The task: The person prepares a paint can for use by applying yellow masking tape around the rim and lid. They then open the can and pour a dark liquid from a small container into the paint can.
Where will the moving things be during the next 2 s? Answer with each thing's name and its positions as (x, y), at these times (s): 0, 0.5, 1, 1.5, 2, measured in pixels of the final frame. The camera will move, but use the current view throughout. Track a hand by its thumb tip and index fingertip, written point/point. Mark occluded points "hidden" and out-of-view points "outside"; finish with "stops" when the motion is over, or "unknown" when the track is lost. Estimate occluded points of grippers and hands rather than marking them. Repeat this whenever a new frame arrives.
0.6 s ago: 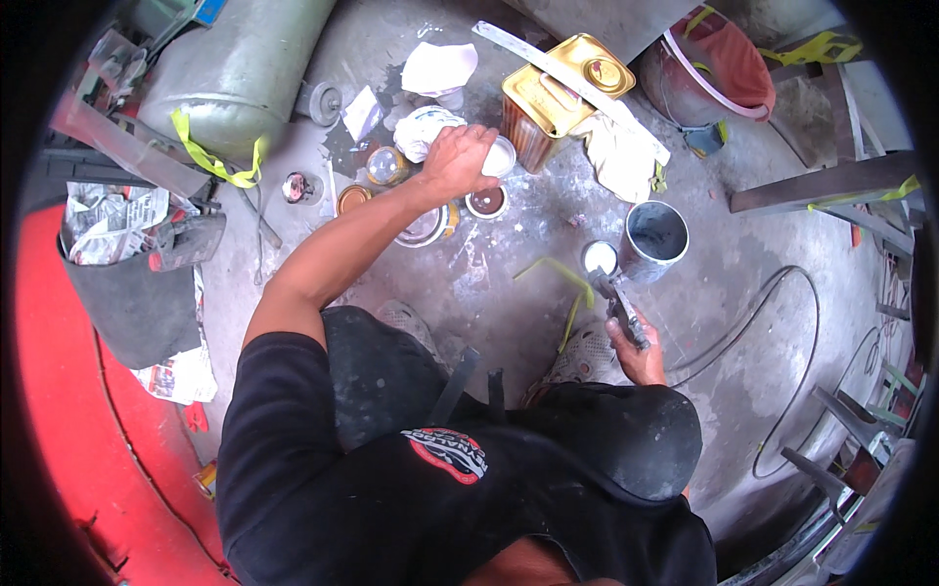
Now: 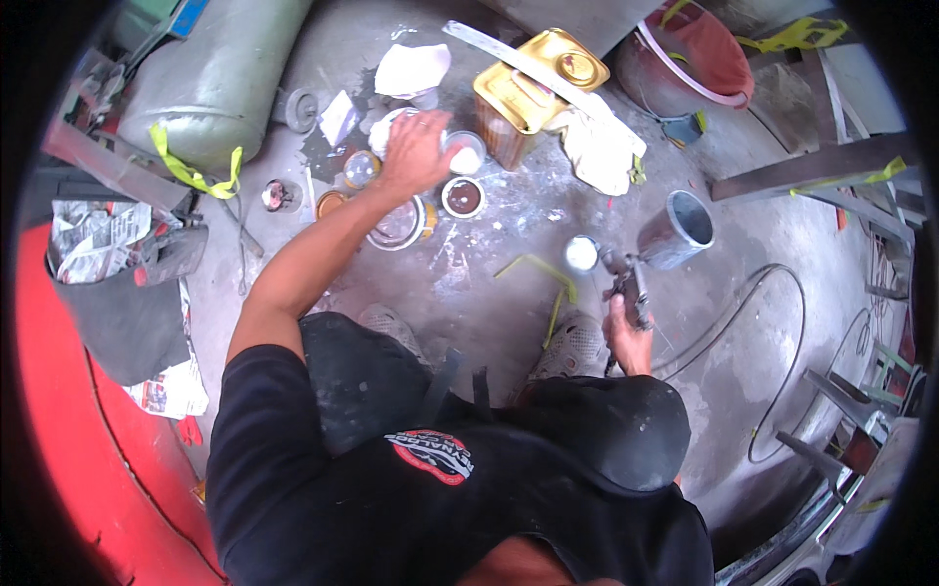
metal paint spray gun with cup and hose: (640, 272) (767, 303) (750, 295) (794, 348) (771, 438)
small translucent plastic cup: (464, 152) (513, 156) (513, 156) (513, 156) hidden
left hand: (463, 146)/(447, 114) (442, 130)/(444, 114) (443, 125)/(442, 103) (675, 329)/(691, 321) (596, 376)/(596, 371)
right hand: (617, 296)/(609, 297) (749, 293)/(724, 298) (729, 286)/(710, 295) (770, 327)/(745, 333) (738, 447)/(715, 440)

